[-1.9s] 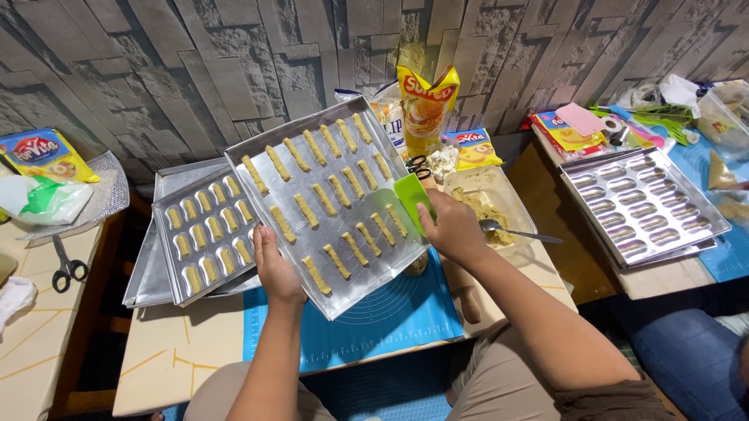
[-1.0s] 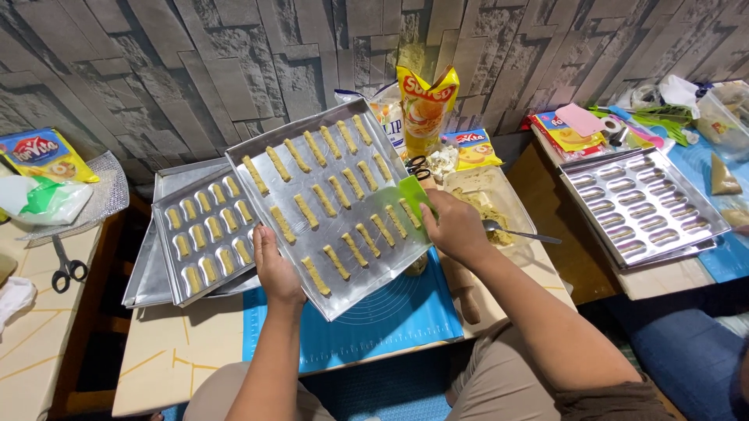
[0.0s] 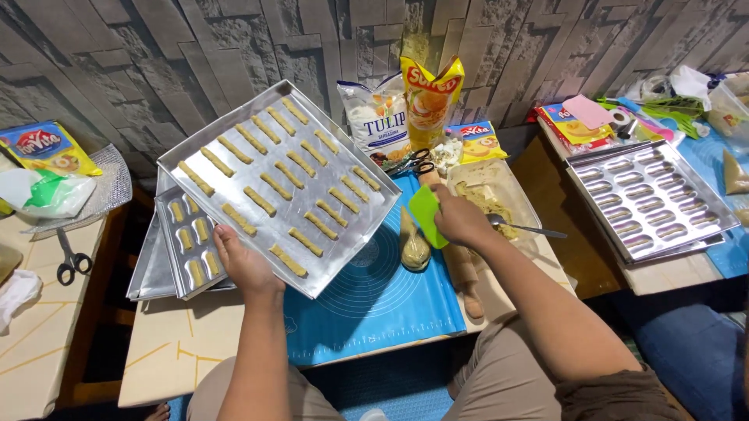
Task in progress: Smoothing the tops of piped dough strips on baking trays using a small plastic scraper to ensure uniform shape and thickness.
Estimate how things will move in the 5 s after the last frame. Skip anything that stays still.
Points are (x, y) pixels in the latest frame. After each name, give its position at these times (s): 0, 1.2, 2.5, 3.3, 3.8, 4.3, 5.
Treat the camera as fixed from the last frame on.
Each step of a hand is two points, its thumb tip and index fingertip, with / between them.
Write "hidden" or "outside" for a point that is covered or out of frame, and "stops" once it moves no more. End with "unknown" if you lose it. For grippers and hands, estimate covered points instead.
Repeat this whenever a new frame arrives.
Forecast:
flat metal tray with dough strips: (279, 187) (297, 190) (345, 199) (413, 169) (413, 165) (400, 170) (393, 177)
green plastic scraper: (428, 216) (423, 196) hidden hidden hidden hidden hidden
molded metal tray filled with dough: (197, 241) (197, 241) (197, 241) (197, 241) (224, 219) (222, 216) (235, 190)
left hand: (219, 217)/(219, 200) (233, 225)/(231, 205) (268, 221)/(281, 213) (238, 201)/(239, 192) (170, 238)/(158, 238) (172, 244)/(179, 250) (182, 211)/(192, 211)
right hand: (436, 214)/(432, 191) (429, 199)/(428, 179) (440, 169)/(416, 181) (491, 150)/(478, 151) (486, 151)/(471, 158) (467, 153)/(458, 158) (462, 156)/(445, 161)

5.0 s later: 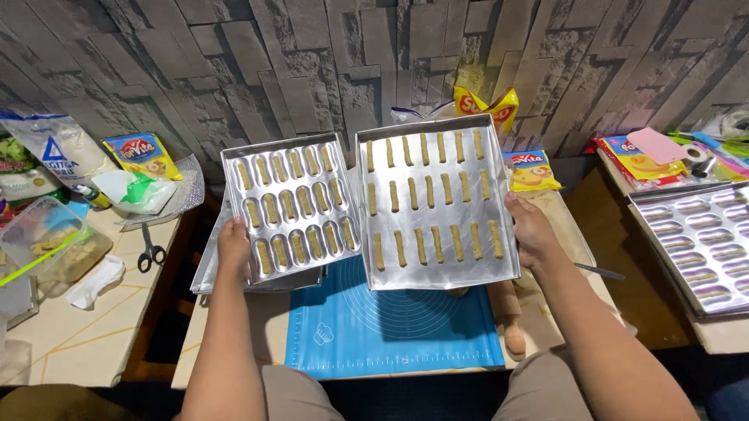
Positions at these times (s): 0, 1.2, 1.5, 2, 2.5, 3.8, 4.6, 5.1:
flat metal tray with dough strips: (435, 203) (413, 208) (411, 207) (410, 207) (405, 204) (487, 155) (502, 146) (504, 147)
molded metal tray filled with dough: (293, 207) (348, 177) (343, 170) (348, 170) (347, 163) (428, 198) (450, 82) (449, 79)
empty flat metal tray: (215, 263) (215, 263) (215, 263) (215, 263) (215, 263) (272, 242) (320, 246) (399, 336)
left hand: (243, 219)/(251, 219) (333, 212)/(357, 216) (324, 232)/(347, 234) (330, 206)/(362, 209) (321, 209)/(359, 208) (204, 268)/(202, 270) (240, 222)/(243, 216) (358, 260)/(370, 251)
right hand: (507, 188)/(489, 191) (484, 202)/(476, 208) (479, 202)/(476, 207) (476, 199)/(467, 205) (476, 198)/(469, 210) (559, 166)/(542, 180) (572, 158)/(555, 172) (573, 159)/(557, 171)

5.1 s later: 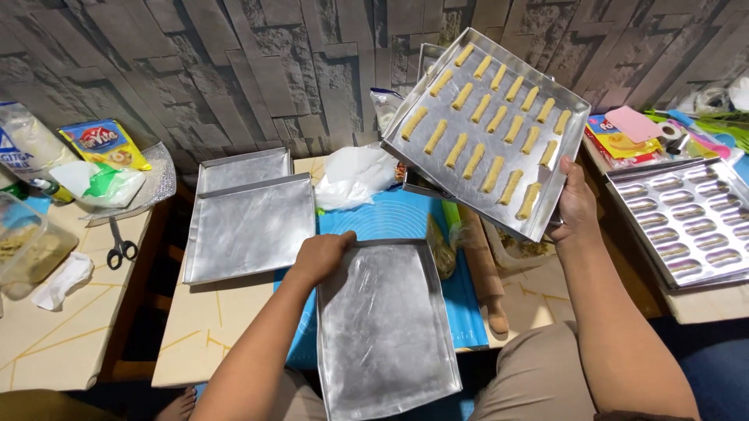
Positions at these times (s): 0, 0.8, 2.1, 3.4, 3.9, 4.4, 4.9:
flat metal tray with dough strips: (487, 131) (476, 133) (460, 148) (446, 162) (395, 205) (381, 209) (286, 188)
molded metal tray filled with dough: (428, 58) (412, 184) (404, 88) (385, 106) (320, 163) (303, 167) (278, 216)
empty flat metal tray: (384, 327) (375, 318) (379, 296) (380, 286) stops
left hand: (340, 252)/(352, 241) (330, 250)/(335, 242) (357, 231)/(351, 218) (334, 259)/(327, 259) (319, 205)/(346, 208) (319, 211)/(339, 209) (230, 202)/(245, 199)
right hand: (557, 142)/(540, 155) (554, 147)/(537, 164) (535, 155)/(519, 169) (521, 167)/(509, 175) (463, 192)/(456, 207) (459, 191)/(439, 206) (464, 195)/(437, 203)

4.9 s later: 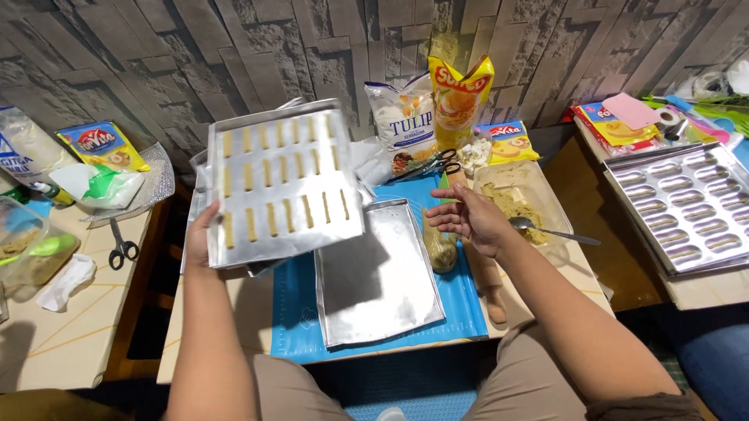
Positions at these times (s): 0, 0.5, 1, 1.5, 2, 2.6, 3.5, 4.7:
flat metal tray with dough strips: (282, 182) (248, 206) stops
molded metal tray filled with dough: (275, 210) (247, 222) (250, 223) (251, 224) (249, 216) stops
empty flat metal tray: (376, 275) (376, 275) (376, 275) (376, 275) (376, 275) (369, 273) (354, 245) (353, 261)
left hand: (227, 198)/(242, 194) (200, 224)/(207, 216) (207, 225)/(219, 228) (202, 223)/(179, 225) (310, 235)/(309, 223) (340, 262)/(333, 255) (342, 257)/(332, 248) (336, 260)/(325, 252)
right hand: (457, 184)/(432, 193) (462, 180)/(437, 191) (462, 179)/(439, 189) (472, 174)/(449, 182) (478, 190)/(471, 178) (518, 167)/(510, 163) (461, 154)/(467, 153) (395, 212)/(393, 209)

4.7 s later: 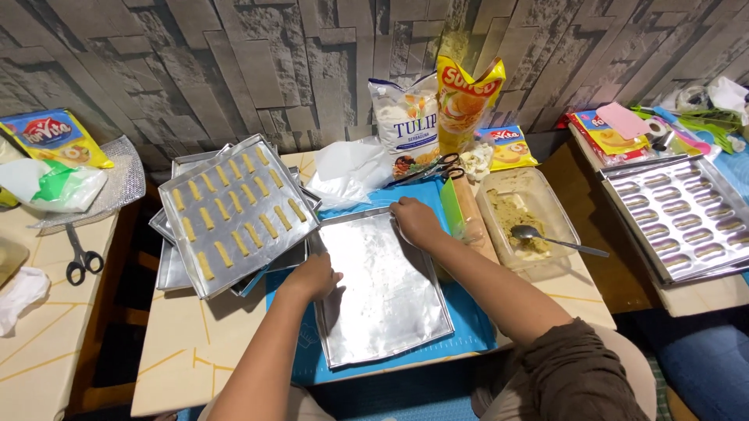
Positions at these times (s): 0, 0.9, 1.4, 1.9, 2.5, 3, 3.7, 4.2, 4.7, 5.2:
left hand: (338, 273)/(324, 264) (310, 298)/(313, 290) (308, 297)/(311, 283) (308, 301)/(309, 276) (317, 310)/(312, 276) (317, 296)/(309, 270) stops
right hand: (396, 218)/(395, 216) (363, 225)/(364, 224) (325, 241)/(321, 240) (324, 264)/(320, 260) (333, 317)/(333, 318) (342, 356)/(340, 356) (399, 345)/(403, 348) (424, 334)/(433, 338) (414, 219)/(408, 219) (404, 228)/(408, 231)

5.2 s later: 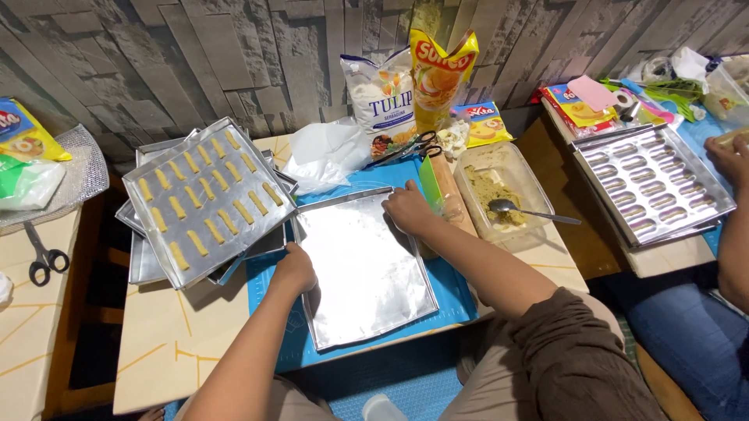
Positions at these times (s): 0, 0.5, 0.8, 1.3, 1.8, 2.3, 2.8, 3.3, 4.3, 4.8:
right hand: (386, 207)/(390, 210) (397, 248)/(405, 254) (408, 278)/(415, 282) (406, 310)/(412, 308) (390, 218)/(383, 215) (377, 208)/(379, 208) (393, 251)/(401, 255) (407, 307)/(414, 309) (377, 215)/(379, 217) (395, 272)/(399, 276)

